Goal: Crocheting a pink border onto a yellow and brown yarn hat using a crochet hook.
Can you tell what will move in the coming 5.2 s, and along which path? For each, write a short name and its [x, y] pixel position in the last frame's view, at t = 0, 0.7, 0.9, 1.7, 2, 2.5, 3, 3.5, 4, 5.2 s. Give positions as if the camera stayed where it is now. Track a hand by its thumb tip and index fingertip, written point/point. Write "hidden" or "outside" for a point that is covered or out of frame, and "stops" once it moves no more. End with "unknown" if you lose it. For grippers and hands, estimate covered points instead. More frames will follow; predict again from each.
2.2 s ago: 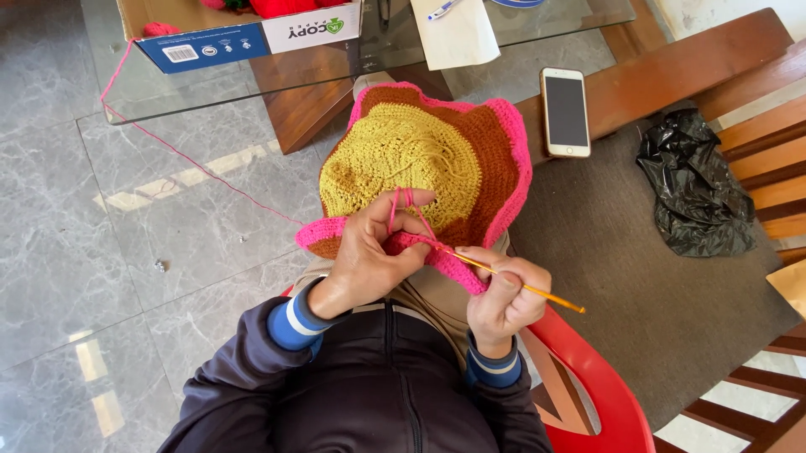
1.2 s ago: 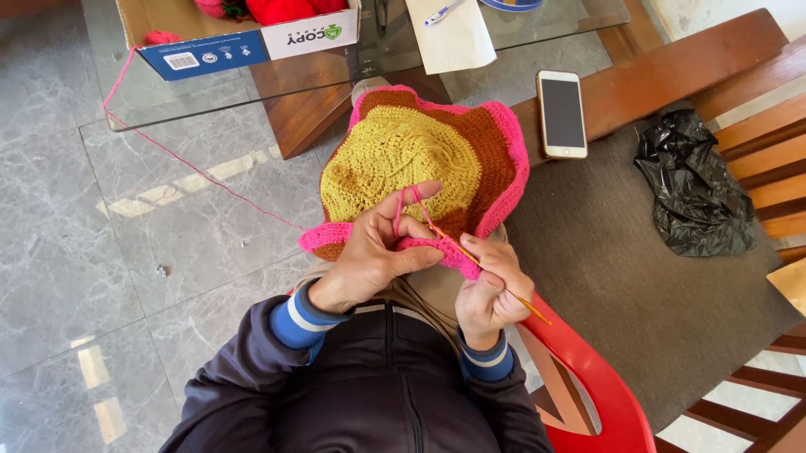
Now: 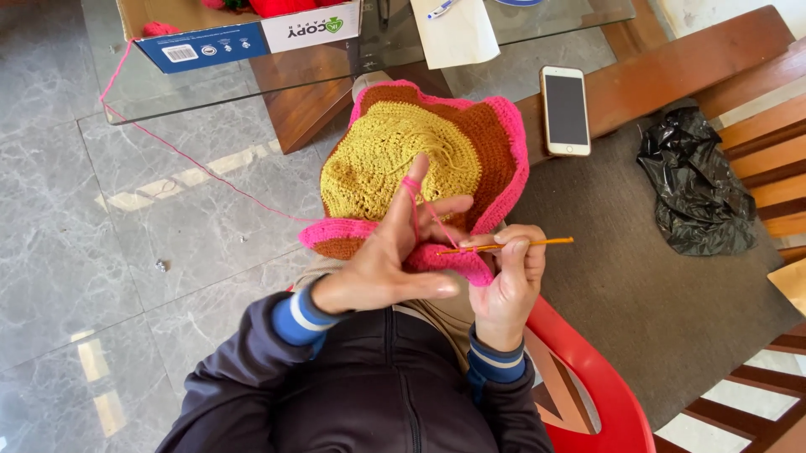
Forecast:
golden crochet hook: [506, 247] [501, 280] [505, 286] [508, 289] [514, 296] [511, 265] [490, 267] [514, 246] [517, 280] [495, 250]
pink yarn strand: [412, 193] [398, 186] [398, 183] [402, 196] [404, 196] [417, 207] [403, 195] [404, 205] [401, 206] [412, 211]
left hand: [450, 279]/[418, 161] [446, 265]/[416, 155] [439, 265]/[422, 156] [443, 263]/[430, 172] [435, 263]/[437, 178] [447, 273]/[453, 195] [447, 259]/[428, 162] [436, 267]/[444, 190] [434, 254]/[438, 190] [451, 252]/[445, 190]
right hand: [527, 242]/[506, 241] [509, 291]/[497, 269] [514, 295]/[503, 279] [515, 298]/[508, 284] [523, 305]/[510, 292] [533, 269]/[507, 262] [467, 260]/[469, 249] [539, 242]/[517, 241] [507, 265]/[493, 263] [519, 253]/[496, 246]

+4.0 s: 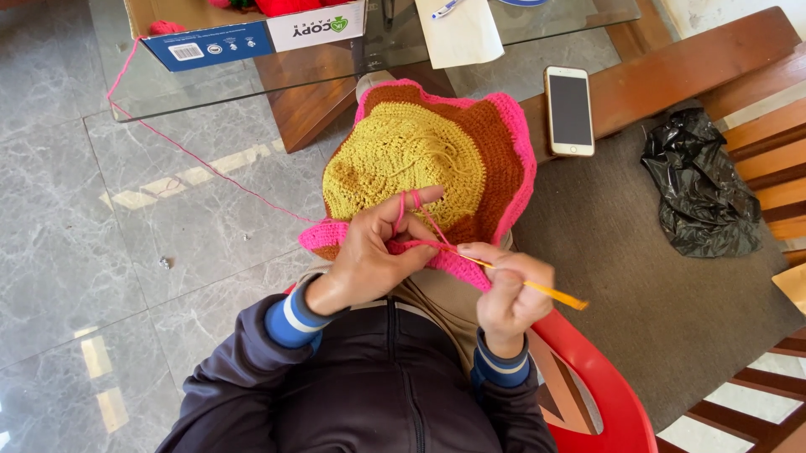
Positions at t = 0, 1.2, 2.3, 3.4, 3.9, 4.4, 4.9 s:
golden crochet hook: [519, 279] [497, 250] [496, 280] [480, 276] [515, 290] [501, 258] [521, 250]
pink yarn strand: [403, 205] [414, 210] [406, 199] [419, 206] [407, 204] [436, 220] [380, 227]
left hand: [436, 253]/[441, 190] [453, 251]/[447, 190] [471, 267]/[411, 168] [465, 276]/[447, 186] [435, 260]/[455, 200] [473, 282]/[482, 204] [380, 258]/[416, 235]
right hand: [509, 265]/[495, 262] [520, 253]/[498, 245] [483, 273]/[486, 263] [462, 286]/[469, 265] [530, 300]/[519, 285] [519, 258]/[499, 253] [544, 242]/[521, 246]

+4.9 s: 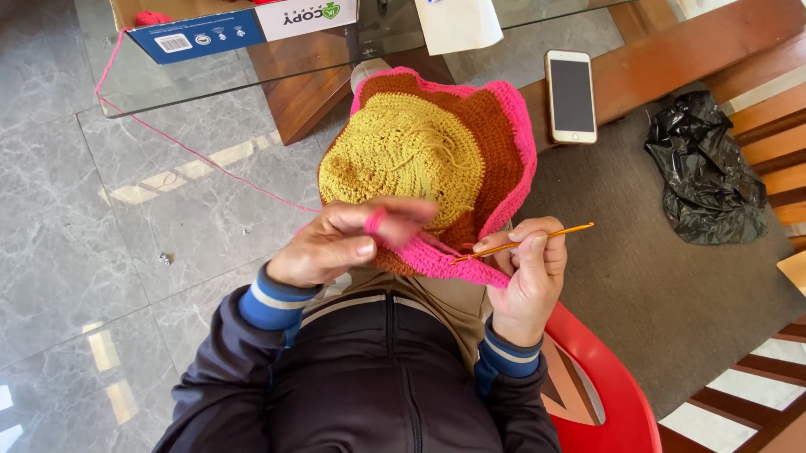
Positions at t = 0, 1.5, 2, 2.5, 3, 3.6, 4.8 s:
golden crochet hook: [521, 243] [520, 274] [492, 284] [483, 245] [494, 249] [472, 257] [502, 250]
pink yarn strand: [374, 223] [400, 205] [388, 196] [413, 211] [393, 213] [409, 191] [381, 198]
left hand: [375, 255]/[412, 231] [430, 250]/[431, 188] [426, 245]/[424, 192] [443, 256]/[443, 222] [399, 248]/[432, 225] [449, 267]/[432, 170] [381, 259]/[410, 185]
right hand: [545, 234]/[522, 239] [519, 254]/[508, 258] [488, 294]/[471, 273] [502, 241]/[485, 240] [516, 242]/[497, 242] [461, 267]/[466, 251] [524, 245]/[505, 244]

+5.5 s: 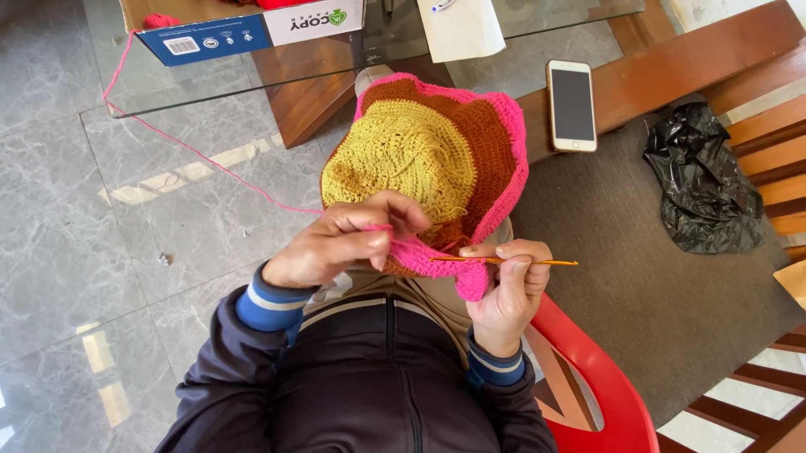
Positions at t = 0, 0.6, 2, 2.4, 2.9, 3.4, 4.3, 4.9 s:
yellow and brown crocheted hat with pink border: [421, 172] [421, 162] [418, 166] [417, 164] [426, 176] [458, 196] [415, 186] [429, 182]
golden crochet hook: [504, 260] [472, 266] [492, 252] [485, 252] [545, 243] [691, 267] [549, 261] [531, 258]
pink yarn strand: [375, 229] [414, 199] [436, 209] [431, 195] [294, 225] [83, 251] [275, 178] [419, 165]
left hand: [379, 236]/[381, 265] [465, 268]/[428, 173] [461, 262]/[464, 194] [464, 247]/[453, 184] [323, 245]/[334, 225] [78, 235]/[69, 234] [474, 270]/[483, 261] [441, 202]/[434, 137]
right hand: [529, 261]/[507, 258] [463, 276]/[471, 259] [513, 250]/[492, 249] [481, 243]/[473, 239] [536, 234]/[526, 243] [703, 255]/[678, 284] [572, 258]/[546, 258] [538, 252]/[519, 249]

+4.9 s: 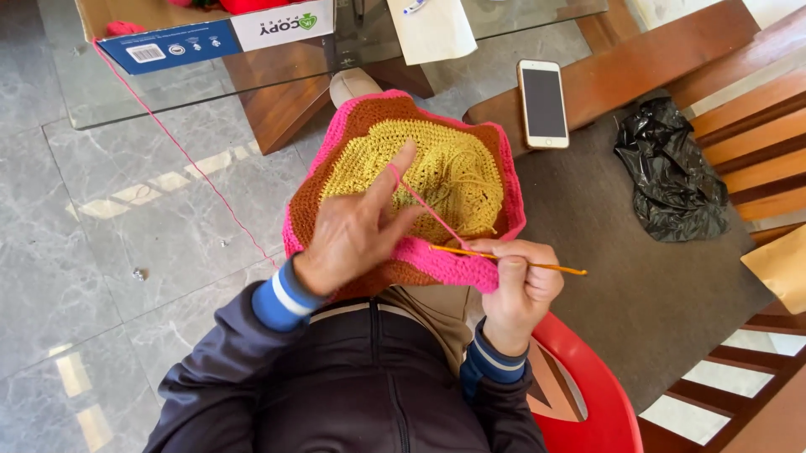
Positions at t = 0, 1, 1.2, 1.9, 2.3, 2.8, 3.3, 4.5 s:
golden crochet hook: [509, 260] [516, 266] [490, 280] [501, 259] [452, 274] [485, 266] [491, 261] [509, 289]
pink yarn strand: [394, 172] [419, 200] [412, 195] [406, 212] [398, 203] [395, 225] [378, 224] [392, 194]
left hand: [419, 209]/[408, 145] [458, 302]/[433, 169] [461, 275]/[423, 168] [426, 271]/[436, 202] [433, 260]/[425, 188] [430, 267]/[435, 234] [389, 217]/[397, 237] [429, 269]/[418, 175]
right hand: [515, 254]/[497, 252] [533, 266]/[514, 260] [481, 274]/[485, 261] [525, 249]/[506, 254] [441, 277]/[445, 267] [505, 265]/[482, 261] [517, 249]/[495, 253] [527, 299]/[506, 285]

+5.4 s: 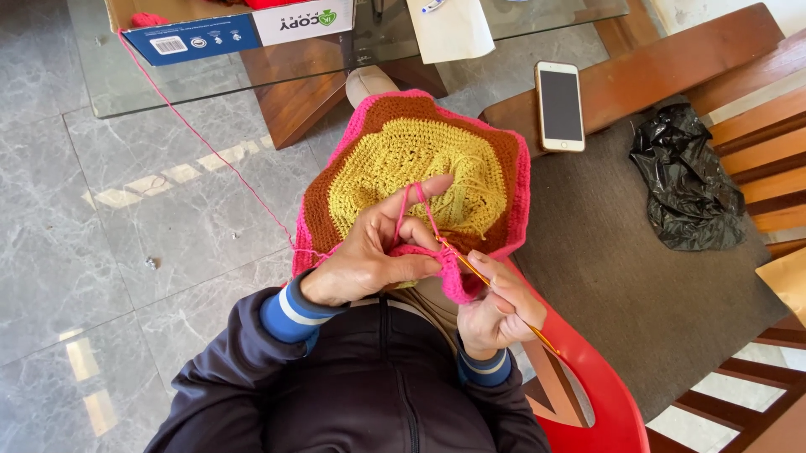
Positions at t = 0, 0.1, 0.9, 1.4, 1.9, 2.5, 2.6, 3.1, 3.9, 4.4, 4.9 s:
golden crochet hook: [499, 296] [511, 299] [513, 299] [511, 262] [515, 255] [516, 259] [510, 253] [490, 257] [489, 242] [515, 269] [484, 296]
pink yarn strand: [411, 195] [408, 198] [421, 213] [417, 209] [422, 211] [419, 216] [422, 214] [405, 202] [402, 208] stops
left hand: [438, 273]/[442, 180] [432, 268]/[445, 188] [424, 274]/[459, 215] [438, 263]/[453, 203] [448, 275]/[459, 203] [436, 272]/[460, 215] [451, 261]/[459, 202] [452, 258]/[433, 183] [429, 266]/[443, 203] [428, 258]/[442, 206] [425, 239]/[431, 193]
right hand: [508, 309]/[501, 287] [526, 315]/[510, 293] [531, 311]/[516, 290] [540, 261]/[519, 260] [542, 255]/[520, 251] [544, 257]/[521, 255] [533, 247]/[513, 247] [503, 252]/[490, 251] [517, 235]/[499, 235] [542, 271]/[518, 265] [481, 285]/[478, 275]

